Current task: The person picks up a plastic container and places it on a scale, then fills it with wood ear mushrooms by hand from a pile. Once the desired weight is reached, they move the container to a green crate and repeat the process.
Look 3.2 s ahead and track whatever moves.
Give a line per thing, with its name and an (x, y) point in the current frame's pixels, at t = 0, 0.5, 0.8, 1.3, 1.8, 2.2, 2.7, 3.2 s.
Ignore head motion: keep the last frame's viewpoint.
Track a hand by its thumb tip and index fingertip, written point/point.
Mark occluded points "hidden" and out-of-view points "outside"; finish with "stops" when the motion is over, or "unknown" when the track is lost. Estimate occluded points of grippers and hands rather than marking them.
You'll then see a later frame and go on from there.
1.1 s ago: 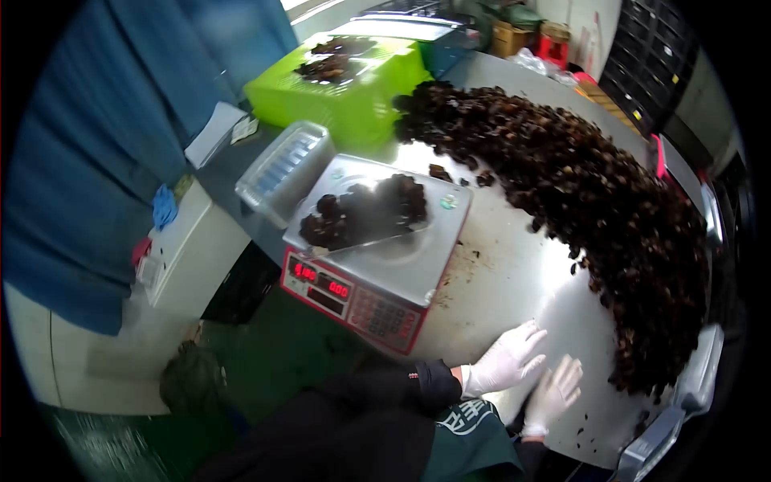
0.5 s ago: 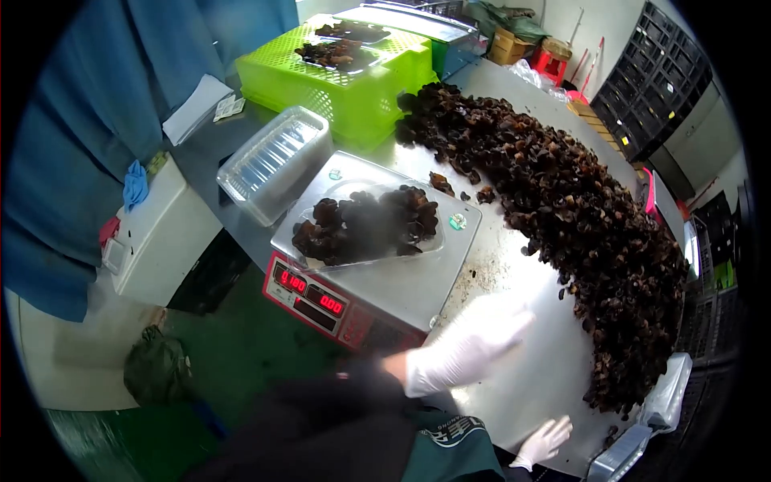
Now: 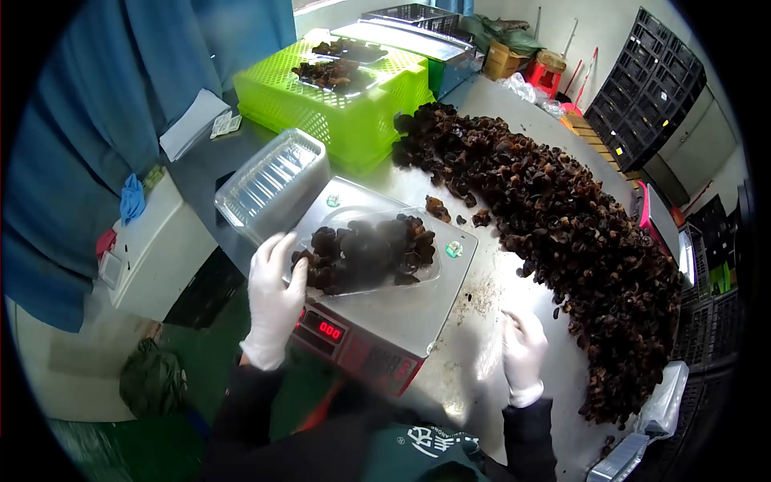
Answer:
clear plastic tray of wood ear mushrooms: (365, 254) (365, 246) (362, 200) (340, 69) stops
left hand: (300, 263)/(293, 238) (293, 271)/(295, 260) (285, 219)/(288, 210) (281, 79)/(283, 80) (278, 77)/(281, 75) (268, 103)/(270, 104) (277, 203)/(274, 192) unknown
right hand: (508, 322)/(507, 311) (439, 257)/(440, 256) (433, 209)/(434, 210) (389, 73)/(391, 74) (374, 78)/(372, 79) (391, 92)/(387, 92) (535, 359)/(537, 353) unknown

